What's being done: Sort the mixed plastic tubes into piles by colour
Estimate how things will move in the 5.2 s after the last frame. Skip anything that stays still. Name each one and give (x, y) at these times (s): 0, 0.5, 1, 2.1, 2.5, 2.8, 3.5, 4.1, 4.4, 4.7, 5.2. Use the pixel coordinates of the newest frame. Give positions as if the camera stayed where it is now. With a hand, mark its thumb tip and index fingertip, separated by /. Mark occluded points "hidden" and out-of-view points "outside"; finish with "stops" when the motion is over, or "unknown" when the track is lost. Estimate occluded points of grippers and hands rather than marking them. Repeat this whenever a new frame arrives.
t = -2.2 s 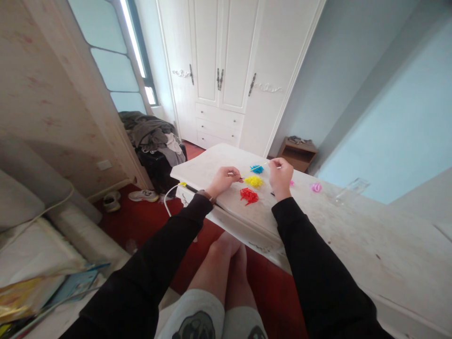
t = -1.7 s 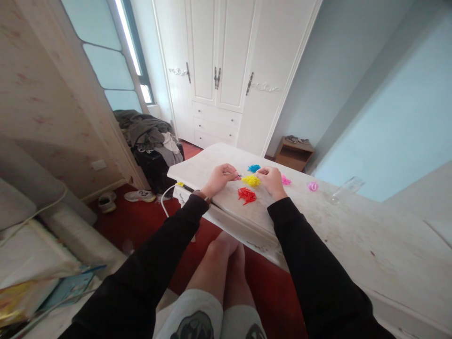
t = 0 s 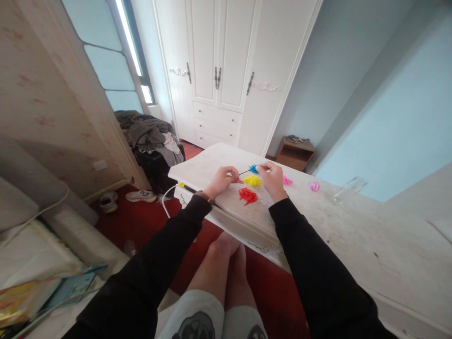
left hand: (243, 177)/(238, 178) (244, 178)/(238, 177) (244, 180)/(239, 176) (246, 185)/(243, 181) (244, 182)/(245, 178) (246, 183)/(244, 181) (244, 184)/(241, 183) (244, 180)/(240, 172) (246, 186)/(243, 174) stops
right hand: (260, 167)/(259, 169) (283, 176)/(283, 178) (286, 180)/(287, 186) (250, 183)/(250, 187) (253, 181)/(254, 184) (254, 181)/(254, 184) (267, 174)/(267, 176) (252, 187)/(251, 190) (250, 184)/(248, 182) (245, 188)/(240, 185) (249, 184)/(247, 186)

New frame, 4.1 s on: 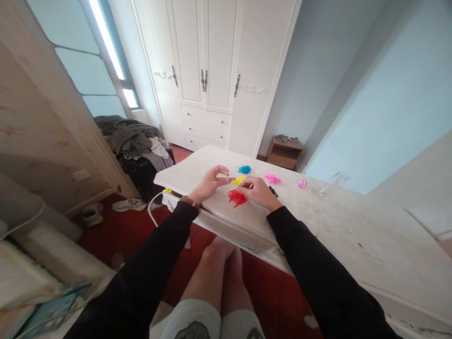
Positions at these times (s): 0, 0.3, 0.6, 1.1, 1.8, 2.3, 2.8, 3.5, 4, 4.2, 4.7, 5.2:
left hand: (231, 182)/(227, 174) (233, 187)/(230, 176) (233, 190)/(232, 181) (234, 189)/(231, 183) (234, 188)/(229, 181) (225, 176)/(223, 173) (215, 181)/(213, 175) (212, 178)/(217, 177) (211, 176)/(216, 173) (207, 178)/(214, 170) (210, 178)/(213, 176) (224, 181)/(221, 179)
right hand: (240, 189)/(239, 192) (237, 185)/(235, 184) (232, 190)/(228, 188) (236, 185)/(234, 187) (248, 177)/(246, 180) (281, 175)/(280, 177) (283, 178)/(280, 179) (282, 178)/(280, 180) (281, 179)/(279, 181) (280, 179)/(278, 180) (280, 179)/(278, 180) (246, 180)/(245, 182)

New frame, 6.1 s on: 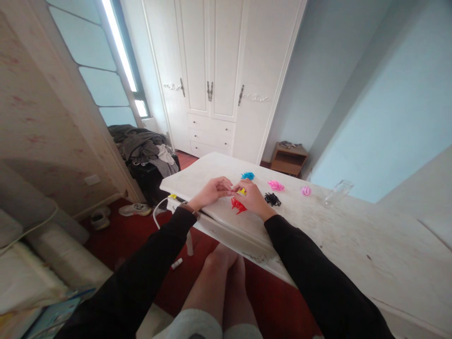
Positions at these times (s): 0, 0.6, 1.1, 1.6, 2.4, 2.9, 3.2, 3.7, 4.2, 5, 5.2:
red plastic tube: (232, 192) (225, 209) (225, 209) (225, 209) (231, 209) stops
left hand: (234, 195)/(231, 188) (233, 193)/(230, 188) (233, 191)/(229, 188) (230, 187)/(227, 185) (232, 191)/(227, 186) (228, 182)/(225, 184) (221, 172)/(224, 179) (225, 177)/(225, 180) (225, 180)/(224, 183) (229, 187)/(227, 191) (229, 187)/(227, 191)
right hand: (233, 192)/(234, 194) (238, 191)/(238, 193) (251, 182)/(250, 186) (227, 206)/(225, 210) (238, 187)/(235, 190) (250, 172)/(248, 174) (228, 183)/(227, 185) (227, 187)/(226, 192) (245, 180)/(246, 180) (340, 185)/(350, 175) (335, 185)/(341, 175)

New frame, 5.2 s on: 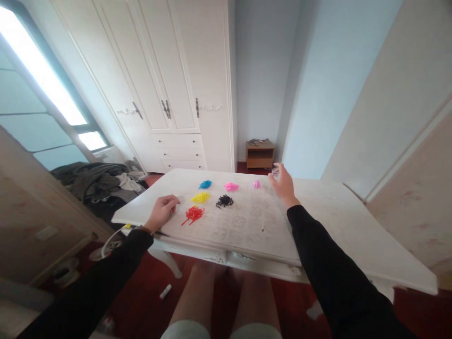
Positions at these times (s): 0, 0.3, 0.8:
clear plastic container: (273, 174) (267, 179) (230, 172)
left hand: (180, 201)/(180, 206) (181, 199)/(181, 202) (228, 179)/(229, 167)
right hand: (270, 174)/(273, 165) (264, 172)/(270, 163) (221, 175)/(228, 164)

